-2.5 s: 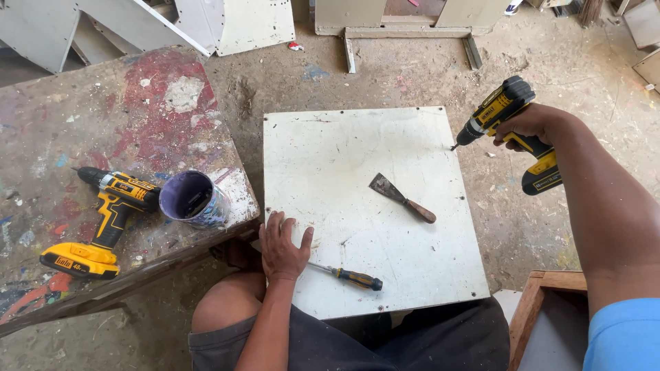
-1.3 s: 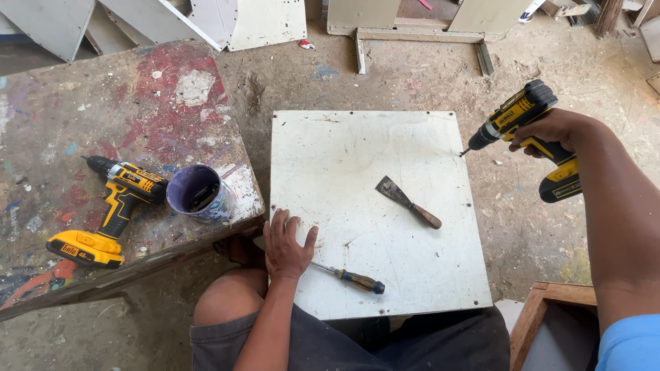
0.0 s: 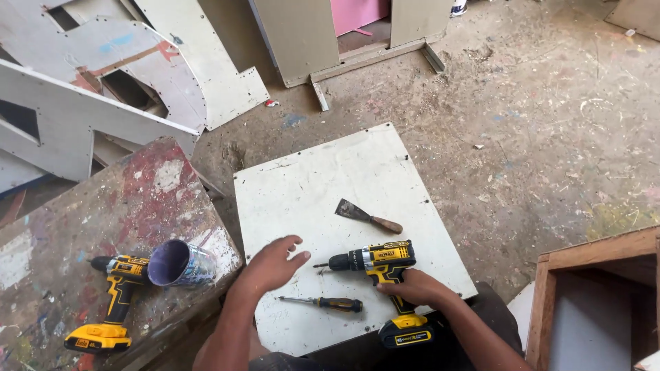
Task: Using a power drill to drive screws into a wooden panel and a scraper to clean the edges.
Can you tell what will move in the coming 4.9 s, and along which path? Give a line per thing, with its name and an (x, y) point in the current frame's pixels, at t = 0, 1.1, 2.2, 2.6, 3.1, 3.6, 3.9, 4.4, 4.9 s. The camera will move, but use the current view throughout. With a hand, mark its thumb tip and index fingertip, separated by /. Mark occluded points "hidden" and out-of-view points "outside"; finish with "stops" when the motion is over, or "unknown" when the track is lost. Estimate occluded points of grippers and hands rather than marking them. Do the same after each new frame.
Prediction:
left hand: (306, 252)/(301, 239) (333, 235)/(328, 228) (325, 241)/(321, 231) (309, 230)/(307, 222) (184, 260)/(186, 262) (186, 265)/(188, 266) (207, 238)/(207, 240) (182, 247)/(181, 249) (176, 242)/(173, 243)
right hand: (377, 283)/(397, 288) (417, 156)/(419, 157) (408, 174)/(416, 167) (339, 229)/(360, 200) (340, 228)/(358, 199) (341, 224)/(356, 195) (341, 223)/(355, 196) (341, 224)/(354, 196) (344, 228)/(357, 198)

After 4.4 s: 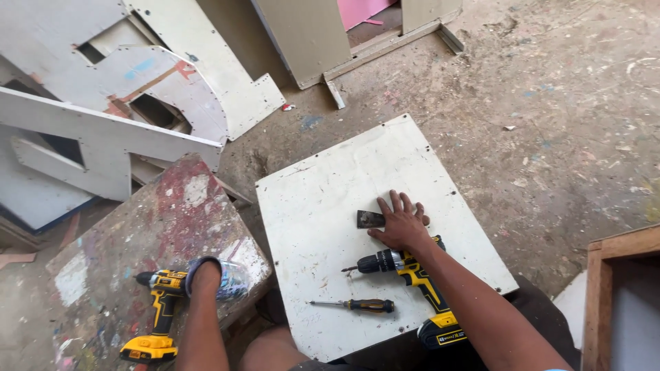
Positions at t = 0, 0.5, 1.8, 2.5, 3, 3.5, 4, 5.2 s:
left hand: (215, 263)/(215, 264) (209, 259)/(206, 260) (219, 269)/(220, 270) (219, 270)/(219, 270) (218, 267)/(225, 275) (219, 268)/(224, 272) (216, 266)/(221, 267) (202, 270)/(203, 260)

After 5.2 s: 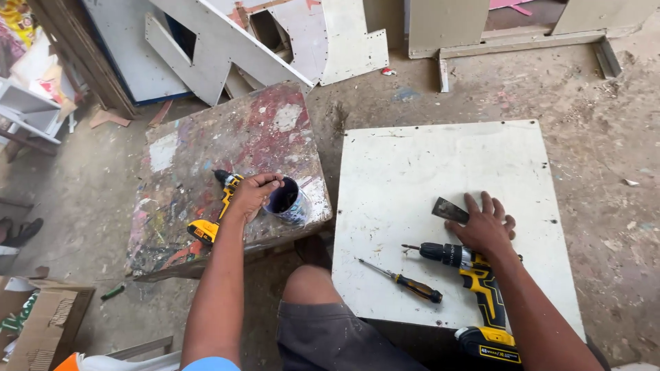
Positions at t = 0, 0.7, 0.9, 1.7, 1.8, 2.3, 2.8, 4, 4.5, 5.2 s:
wooden-handled metal scraper: (459, 214) (459, 214) (459, 214) (459, 214) (461, 213) (574, 186) (563, 186) (568, 189) (539, 159) (566, 198)
left hand: (280, 184)/(282, 176) (410, 186)/(409, 185) (403, 188)/(401, 187) (386, 165)/(388, 168) (387, 162)/(389, 165) (406, 185)/(406, 191) (412, 196)/(412, 202) (419, 217)/(414, 223) (411, 223)/(407, 227) (416, 225)/(412, 232)
right hand: (446, 220)/(468, 196) (513, 265)/(526, 257) (420, 271)/(424, 261) (443, 227)/(446, 219) (457, 216)/(464, 201) (565, 168)/(568, 171) (555, 171)/(556, 178) (555, 170)/(556, 176) (548, 164)/(556, 169) (557, 175)/(554, 178)

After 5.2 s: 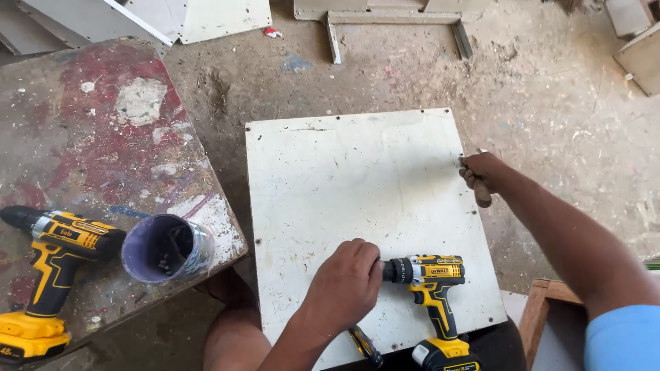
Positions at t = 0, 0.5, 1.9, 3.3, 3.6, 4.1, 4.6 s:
left hand: (379, 262)/(373, 269) (369, 260)/(362, 270) (383, 269)/(379, 271) (384, 255)/(379, 263) (371, 241)/(368, 248) (370, 257)/(363, 267) (384, 257)/(378, 264)
right hand: (461, 158)/(461, 163) (465, 163)/(460, 163) (466, 156)/(462, 152) (467, 155)/(474, 156) (470, 159)/(467, 164) (466, 159)/(462, 159) (470, 169)/(469, 170)

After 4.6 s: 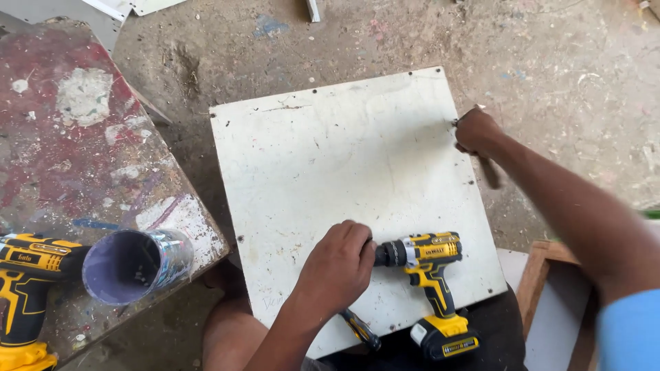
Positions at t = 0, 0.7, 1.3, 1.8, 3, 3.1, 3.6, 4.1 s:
yellow and black DeWalt cordless drill: (429, 267) (429, 267) (429, 267) (425, 269) (480, 314) (480, 314) (476, 309) (458, 317)
wooden-handled metal scraper: (481, 156) (385, 184) stops
small dark screw: hidden hidden hidden hidden (371, 222) (369, 219) (370, 218) (363, 203)
left hand: (370, 245)/(364, 252) (344, 211)/(340, 218) (348, 207)/(345, 204) (352, 198)/(350, 197) (369, 215)/(368, 215) (368, 214)/(365, 213) (372, 213)/(370, 215) (365, 206)/(372, 202)
right hand: (464, 132)/(463, 133) (438, 129)/(447, 117) (436, 150)/(435, 132) (417, 282)/(434, 271) (446, 315)/(447, 301) (444, 314)/(444, 298) (439, 312)/(439, 296) (423, 314)/(418, 294)

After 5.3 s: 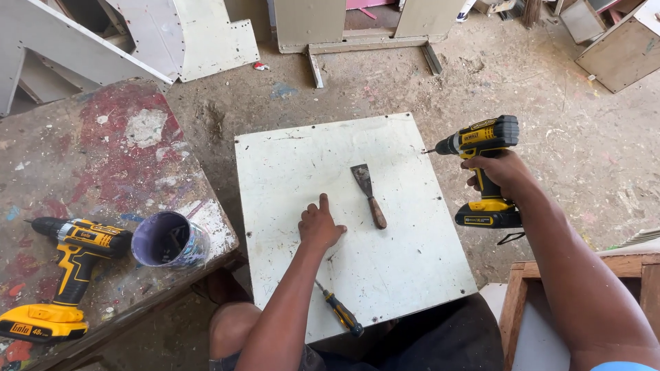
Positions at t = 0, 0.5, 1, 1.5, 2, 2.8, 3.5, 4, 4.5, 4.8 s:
yellow and black DeWalt cordless drill: (485, 153) (481, 136) (478, 122) (477, 122) (476, 120) (476, 121) (476, 123) (468, 130) (408, 228) (359, 254)
small dark screw: (424, 153) (424, 152) (427, 149) (426, 146) (425, 147) (424, 145) (425, 146) (439, 162) stops
left hand: (345, 227)/(322, 197) (344, 227)/(322, 198) (344, 228)/(323, 200) (342, 228)/(322, 201) (343, 229)/(321, 199) (342, 231)/(321, 200) (342, 229)/(321, 199) (338, 233)/(320, 206) (350, 192)/(367, 220) (359, 210)/(354, 224)
right hand: (466, 167)/(473, 160) (467, 158)/(468, 146) (471, 147)/(466, 138) (472, 146)/(468, 140) (472, 142)/(461, 140) (475, 142)/(464, 141) (475, 145)/(464, 141) (461, 153)/(466, 120) (403, 242)/(407, 210) (357, 266)/(354, 211)

